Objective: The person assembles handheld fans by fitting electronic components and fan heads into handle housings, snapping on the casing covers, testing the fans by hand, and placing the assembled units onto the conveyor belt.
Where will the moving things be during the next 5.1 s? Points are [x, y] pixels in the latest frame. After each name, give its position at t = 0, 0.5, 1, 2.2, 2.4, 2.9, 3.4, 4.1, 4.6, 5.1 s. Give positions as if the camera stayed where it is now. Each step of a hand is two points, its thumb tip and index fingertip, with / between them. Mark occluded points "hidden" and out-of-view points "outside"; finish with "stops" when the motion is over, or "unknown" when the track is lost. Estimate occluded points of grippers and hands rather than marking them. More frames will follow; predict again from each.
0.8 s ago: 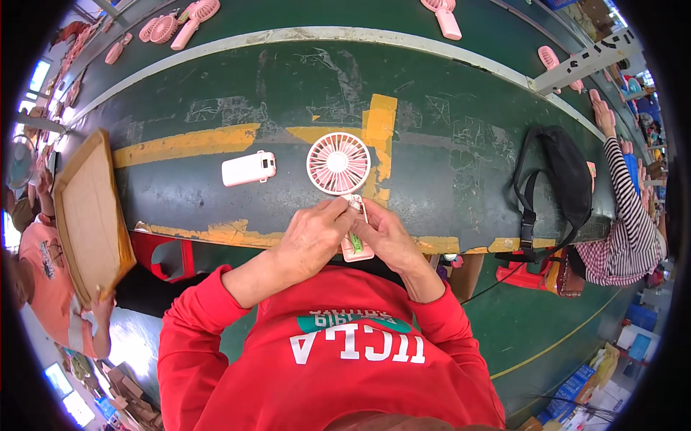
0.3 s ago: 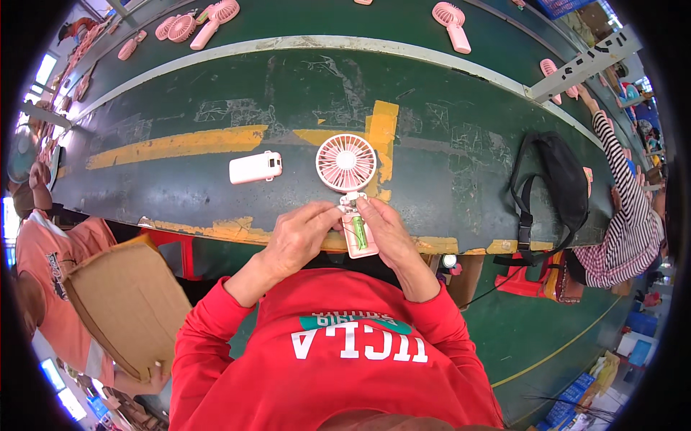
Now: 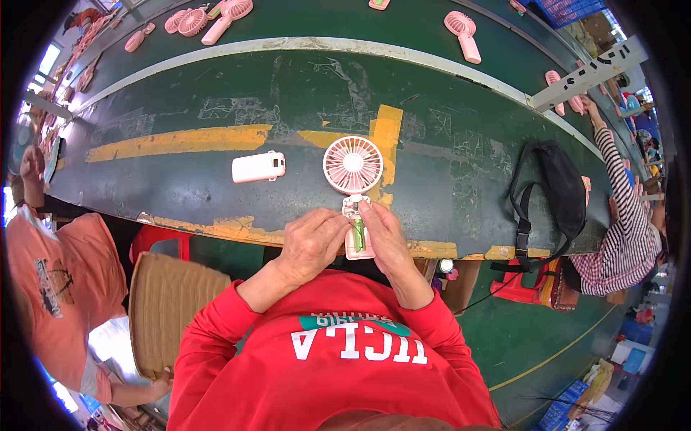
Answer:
pink handheld fan: [355, 193] [357, 191] [358, 189] [353, 191] [352, 193] [352, 196] [367, 196] [372, 131] [374, 18] [392, 17]
pale pink handle cover: [259, 167] [259, 167] [261, 170] [345, 225] [345, 227] [347, 231] [354, 233] [345, 154] [367, 30] [386, 30]
left hand: [344, 227]/[346, 220] [344, 228]/[345, 218] [250, 192]/[242, 164] [349, 253]/[330, 212] [346, 256]/[329, 216] [348, 262]/[334, 220] [355, 247]/[354, 242] [344, 173]/[342, 165] [373, 42]/[370, 19] [391, 68]/[372, 43]
right hand: [364, 203]/[349, 207] [366, 202]/[350, 204] [367, 199]/[349, 198] [359, 233]/[343, 201] [356, 236]/[342, 201] [354, 218]/[345, 202] [363, 220]/[351, 204] [409, 188]/[415, 170] [431, 210]/[443, 188] [431, 196]/[438, 178]

